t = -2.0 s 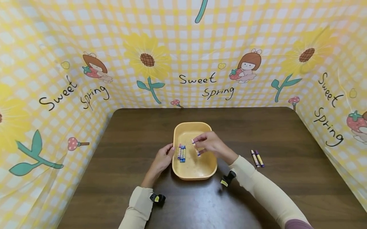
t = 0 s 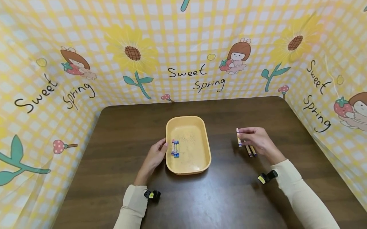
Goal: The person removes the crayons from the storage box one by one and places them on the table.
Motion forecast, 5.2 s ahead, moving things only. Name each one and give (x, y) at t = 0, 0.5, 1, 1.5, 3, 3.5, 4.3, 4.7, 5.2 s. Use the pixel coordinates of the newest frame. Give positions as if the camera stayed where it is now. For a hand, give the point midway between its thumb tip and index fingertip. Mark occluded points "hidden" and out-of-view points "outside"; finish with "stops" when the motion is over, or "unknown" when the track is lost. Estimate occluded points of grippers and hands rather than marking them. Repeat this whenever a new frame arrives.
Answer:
pale pink crayon: (239, 137) (251, 141) (255, 144) (255, 146) stops
right hand: (230, 133) (241, 137) (245, 141) (247, 144) (238, 131) (233, 130) (217, 127) (208, 126) (193, 129)

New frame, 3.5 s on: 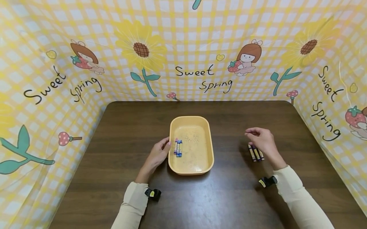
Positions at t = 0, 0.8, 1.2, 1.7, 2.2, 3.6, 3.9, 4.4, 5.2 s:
right hand: (239, 132) (223, 129) (213, 128) (198, 129) (178, 134) (175, 149) stops

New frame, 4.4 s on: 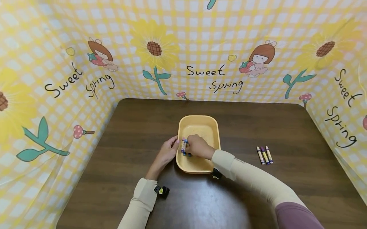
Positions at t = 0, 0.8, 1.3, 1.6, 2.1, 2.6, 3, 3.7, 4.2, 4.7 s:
blue crayon: (188, 148) (192, 148) (194, 147) (194, 146) (202, 140) (216, 135) (235, 132) (267, 137) (276, 144) (277, 150)
right hand: (182, 149) (184, 146) (188, 146) (186, 143) (193, 138) (207, 132) (227, 130) (258, 135) (267, 142) (266, 148)

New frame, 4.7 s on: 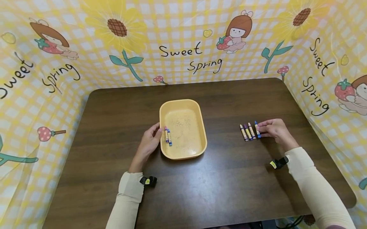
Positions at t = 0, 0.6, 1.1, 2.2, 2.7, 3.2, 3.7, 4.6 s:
blue crayon: (257, 129) (255, 130) (255, 132) (252, 136) stops
right hand: (247, 127) (247, 129) (246, 131) (222, 113) (193, 110) (166, 115) (159, 127) (163, 139)

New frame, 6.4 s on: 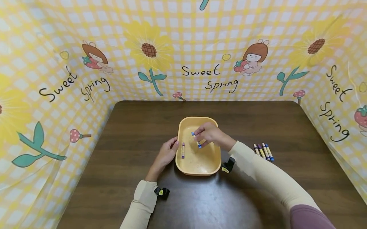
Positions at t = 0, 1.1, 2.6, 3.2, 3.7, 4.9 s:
blue crayon: (197, 141) (225, 135) (275, 150) (276, 152) (276, 152) hidden
right hand: (188, 137) (216, 131) (263, 146) (266, 149) (266, 150) (239, 127)

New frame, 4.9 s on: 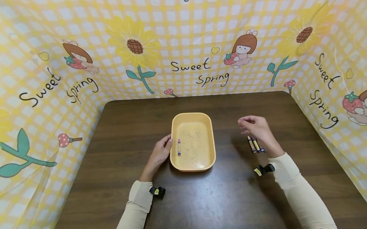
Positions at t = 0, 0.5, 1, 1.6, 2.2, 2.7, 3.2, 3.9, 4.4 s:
bright pink crayon: (179, 148) (179, 148) (179, 148) (179, 148) (179, 148) (179, 149) (183, 149) (188, 143) (193, 138)
right hand: (231, 121) (207, 120) (187, 125) (173, 137) (173, 145) (172, 147) (174, 144) (179, 141) (184, 134)

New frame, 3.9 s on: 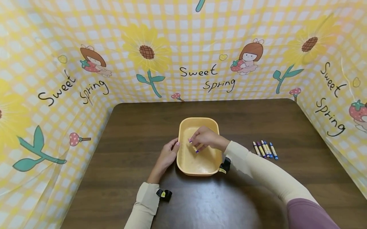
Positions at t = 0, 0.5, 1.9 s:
bright pink crayon: (194, 146) (199, 141) (245, 138)
right hand: (185, 143) (191, 137) (237, 135)

